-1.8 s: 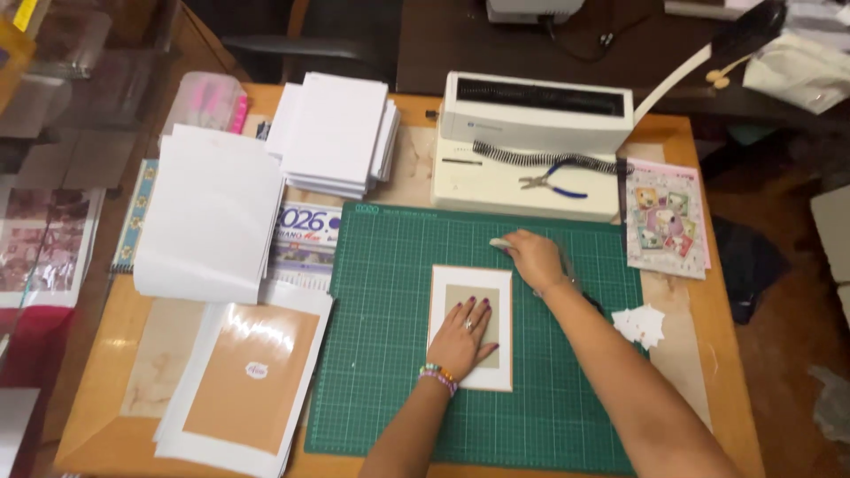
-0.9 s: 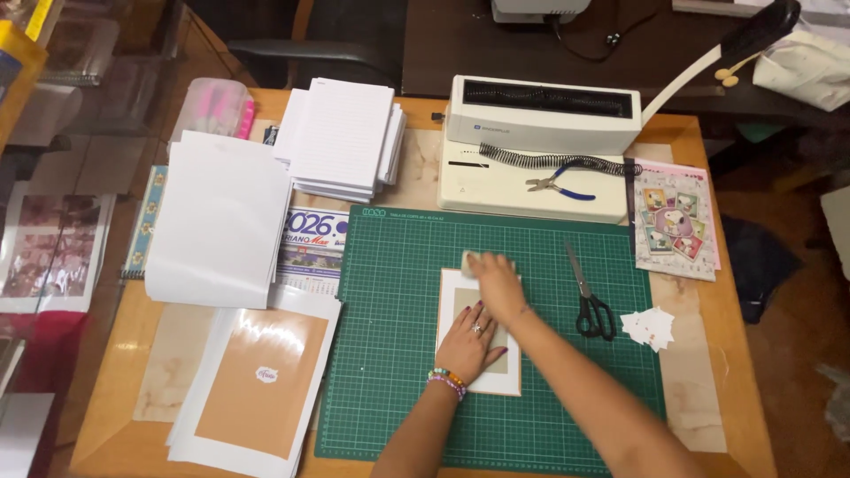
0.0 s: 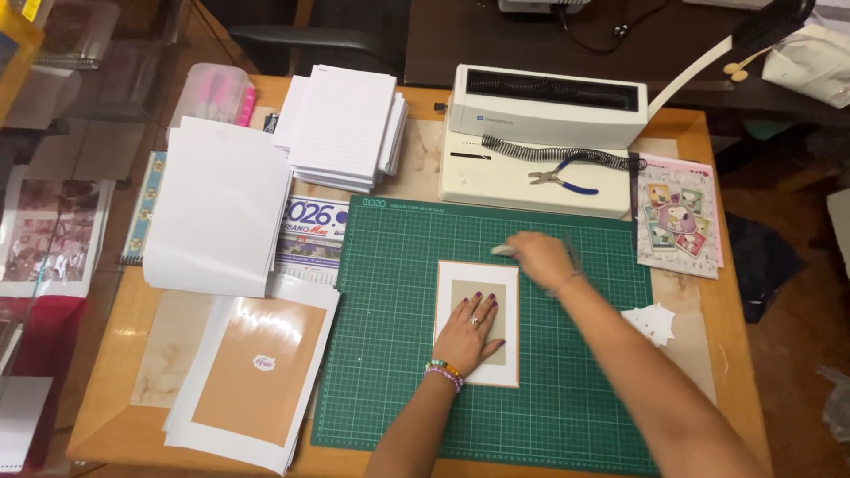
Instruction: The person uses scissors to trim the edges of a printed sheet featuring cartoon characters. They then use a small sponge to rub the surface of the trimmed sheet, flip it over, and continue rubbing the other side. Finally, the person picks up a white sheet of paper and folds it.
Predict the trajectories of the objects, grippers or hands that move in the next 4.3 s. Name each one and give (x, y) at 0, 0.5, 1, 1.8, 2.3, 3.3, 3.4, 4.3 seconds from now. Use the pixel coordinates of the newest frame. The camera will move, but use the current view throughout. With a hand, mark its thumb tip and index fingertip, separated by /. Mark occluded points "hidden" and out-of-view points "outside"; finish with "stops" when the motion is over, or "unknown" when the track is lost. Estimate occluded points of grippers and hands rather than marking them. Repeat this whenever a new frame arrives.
Mickey Mouse cover board: (478, 324) (478, 324) (478, 321) (498, 253) (453, 254) (434, 246) stops
small beige sponge pad: (503, 250) (459, 290) (450, 227) (450, 227) (450, 227) (450, 227) (450, 227) hidden
left hand: (503, 341)/(497, 305) (503, 340)/(503, 310) (459, 322)/(458, 292) (387, 269)/(434, 259) (427, 288)/(426, 279) (405, 282)/(409, 277) (407, 283)/(411, 277) (451, 288)/(454, 284)
right hand: (513, 253)/(508, 253) (465, 281)/(461, 289) (508, 269)/(506, 239) (532, 274)/(525, 267) (492, 305)/(493, 289) (488, 312)/(482, 307) (491, 308)/(481, 305) (574, 308)/(576, 303)

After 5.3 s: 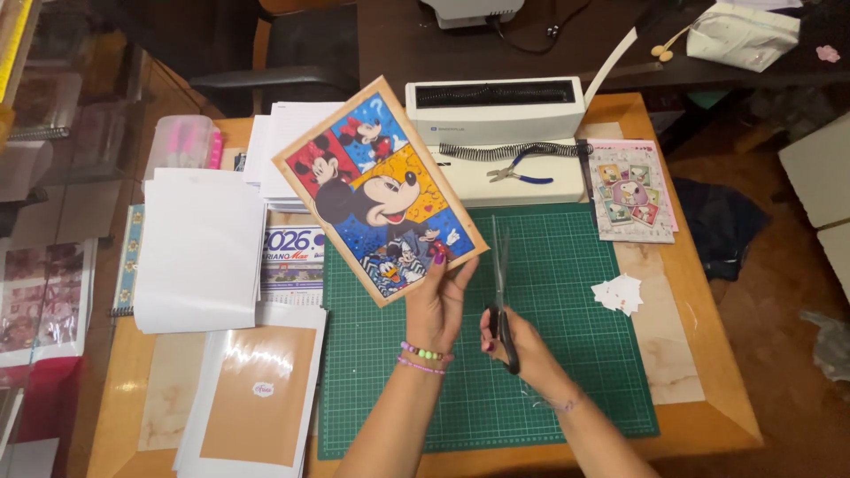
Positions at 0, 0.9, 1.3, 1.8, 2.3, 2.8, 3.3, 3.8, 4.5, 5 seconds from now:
Mickey Mouse cover board: (381, 193) (385, 183) (386, 181) (381, 181) (380, 180) (395, 189) (425, 192) (518, 244) (536, 233) (510, 252)
black-handled scissors: (501, 305) (485, 299) (482, 301) (478, 300) (502, 287) (535, 273) (551, 285) hidden hidden hidden
left hand: (442, 256)/(418, 230) (445, 261)/(432, 231) (443, 261)/(427, 229) (435, 261)/(419, 228) (432, 254)/(417, 225) (437, 254)/(432, 244) (455, 258)/(465, 251) (453, 267)/(472, 247) (429, 262)/(437, 257) (436, 276)/(434, 276)
right hand: (477, 340)/(480, 329) (483, 355)/(477, 327) (488, 361)/(475, 329) (478, 358)/(481, 338) (491, 320)/(499, 321) (533, 304)/(535, 295) (556, 312)/(563, 298) (522, 256)/(530, 235) (543, 257)/(549, 235) (515, 276)/(517, 257)

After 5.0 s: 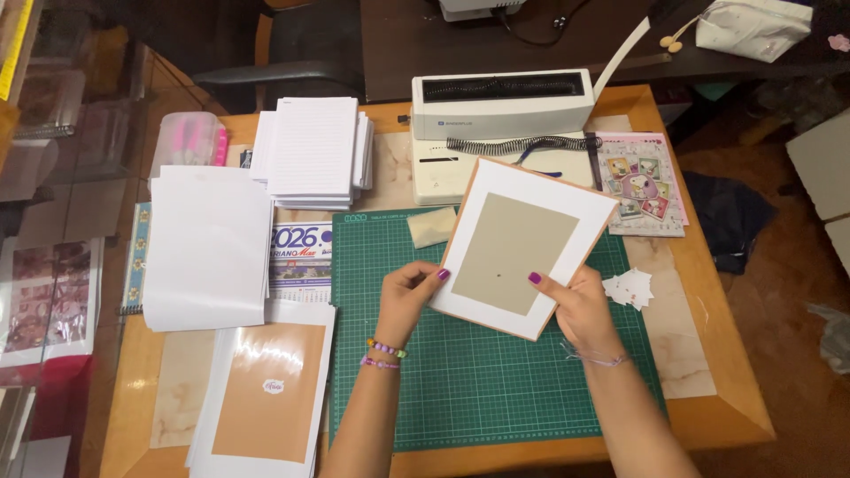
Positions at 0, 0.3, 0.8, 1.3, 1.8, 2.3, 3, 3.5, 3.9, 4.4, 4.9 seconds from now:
Mickey Mouse cover board: (522, 248) (505, 277) (500, 284) (498, 286) (492, 267) (448, 256) (404, 271) (376, 259) (371, 260) (381, 248) (381, 248)
small beige sponge pad: (432, 227) (432, 227) (432, 227) (432, 227) (432, 227) (432, 227) (432, 227) (432, 227) (413, 223) (464, 229) (473, 225)
left hand: (446, 273)/(444, 273) (452, 255)/(454, 250) (438, 228)/(443, 222) (425, 228)/(430, 223) (444, 258)/(444, 256) (458, 291)/(484, 294) (419, 321)/(417, 314) (388, 298)/(396, 308) (401, 315)/(401, 301) (426, 308)/(411, 278) (360, 338)/(335, 310)
right hand: (527, 273)/(529, 253) (516, 296)/(515, 276) (513, 301)/(510, 280) (509, 303)/(507, 283) (510, 272)/(510, 252) (484, 276)/(492, 237) (446, 273)/(446, 256) (419, 281)/(420, 255) (424, 267)/(421, 238) (456, 266)/(457, 237) (392, 300)/(387, 278)

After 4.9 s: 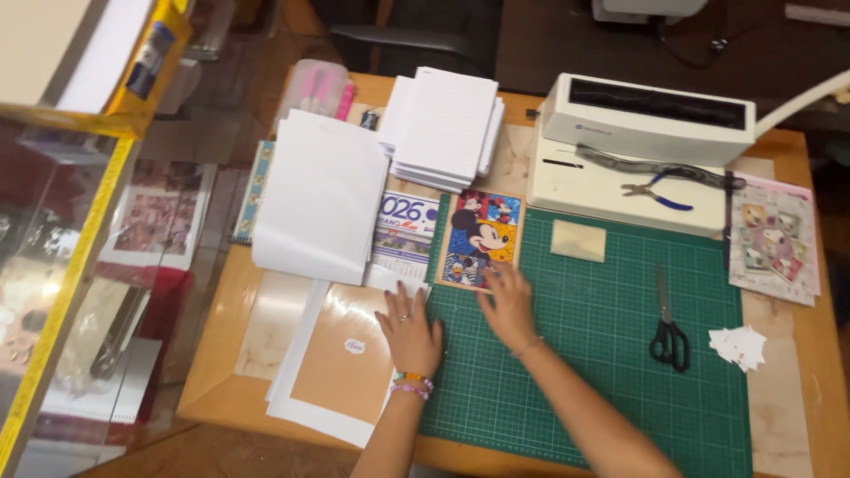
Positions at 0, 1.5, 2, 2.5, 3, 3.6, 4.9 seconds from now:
tan printed adhesive sheet with white back: (351, 352) (563, 319) (591, 312) (606, 299) (595, 304) (595, 303) (579, 298)
left hand: (439, 323)/(422, 290) (494, 329)/(488, 337) (519, 318)/(521, 331) (548, 311)/(553, 323) (530, 308)/(536, 321) (531, 300)/(535, 313) (525, 290)/(527, 300)
right hand: (479, 294)/(481, 271) (603, 328)/(636, 303) (522, 331)/(524, 325) (547, 314)/(551, 310) (533, 312)/(536, 313) (535, 302)/(537, 305) (525, 289)/(528, 292)

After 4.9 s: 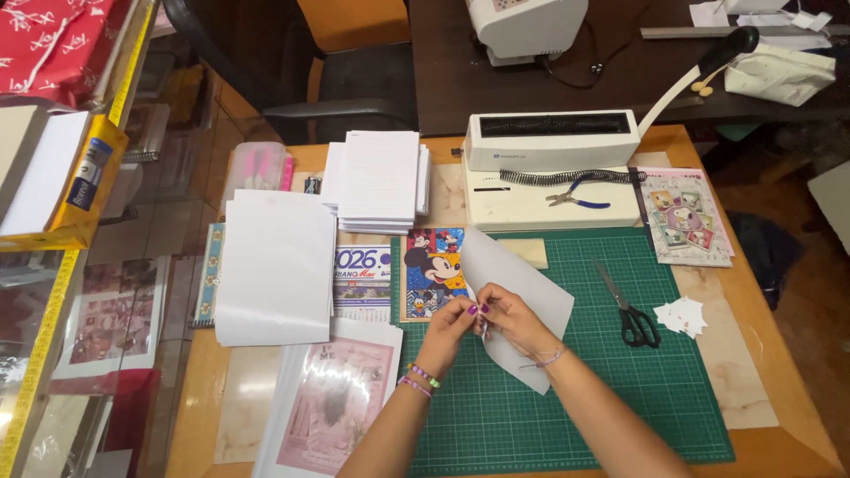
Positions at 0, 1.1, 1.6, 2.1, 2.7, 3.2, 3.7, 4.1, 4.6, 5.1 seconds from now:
tan printed adhesive sheet with white back: (519, 303) (521, 305) (520, 307) (521, 307) (525, 311) (529, 327) (523, 346) (526, 348) (515, 347) (526, 344)
white glossy backing paper: hidden hidden hidden hidden hidden (474, 345) (489, 361) (484, 370) (554, 324) (535, 300)
left hand: (476, 308)/(480, 316) (478, 312)/(482, 321) (479, 317)/(482, 324) (479, 317)/(483, 325) (476, 318)/(479, 328) (454, 348)/(451, 359) (462, 387)/(458, 351) (455, 375)/(454, 337) (456, 376)/(452, 336) (459, 341)/(460, 330)
right hand: (476, 307)/(480, 309) (478, 311)/(481, 313) (477, 316)/(481, 317) (477, 316)/(481, 318) (475, 316)/(472, 320) (486, 335)/(485, 336) (503, 347)/(501, 337) (464, 352)/(463, 341) (589, 320)/(591, 315) (512, 344)/(527, 308)

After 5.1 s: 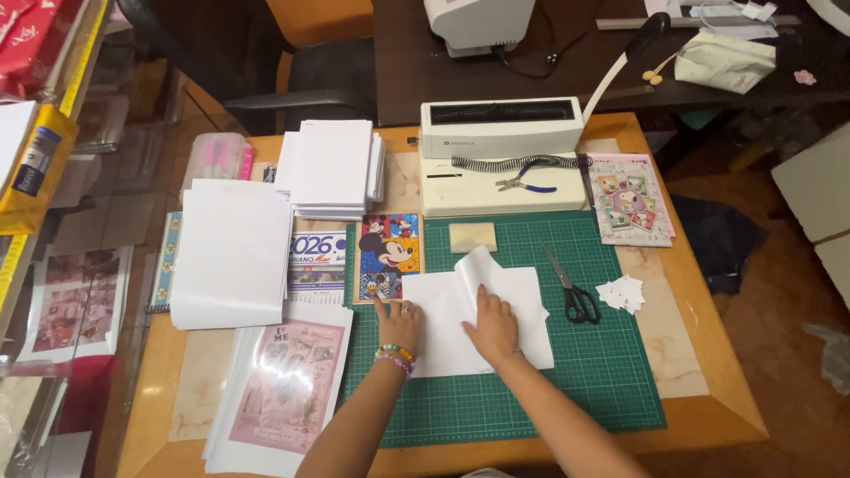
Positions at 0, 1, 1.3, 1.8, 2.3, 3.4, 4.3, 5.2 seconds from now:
white glossy backing paper: (489, 281) (593, 239) (517, 269) (434, 289) (371, 292) (207, 252) (210, 268) (210, 268)
left hand: (415, 322)/(417, 312) (410, 319)/(415, 310) (443, 306)/(439, 279) (420, 276)/(419, 262) (359, 315)/(356, 305) (212, 324)/(170, 312) (406, 305)/(384, 291) (435, 324)/(435, 300)
right hand: (466, 324)/(482, 289) (621, 238)/(629, 219) (543, 255)/(548, 233) (513, 255)/(509, 265) (431, 270)/(444, 232) (370, 286)/(363, 266) (520, 289)/(528, 270) (555, 256)/(542, 249)

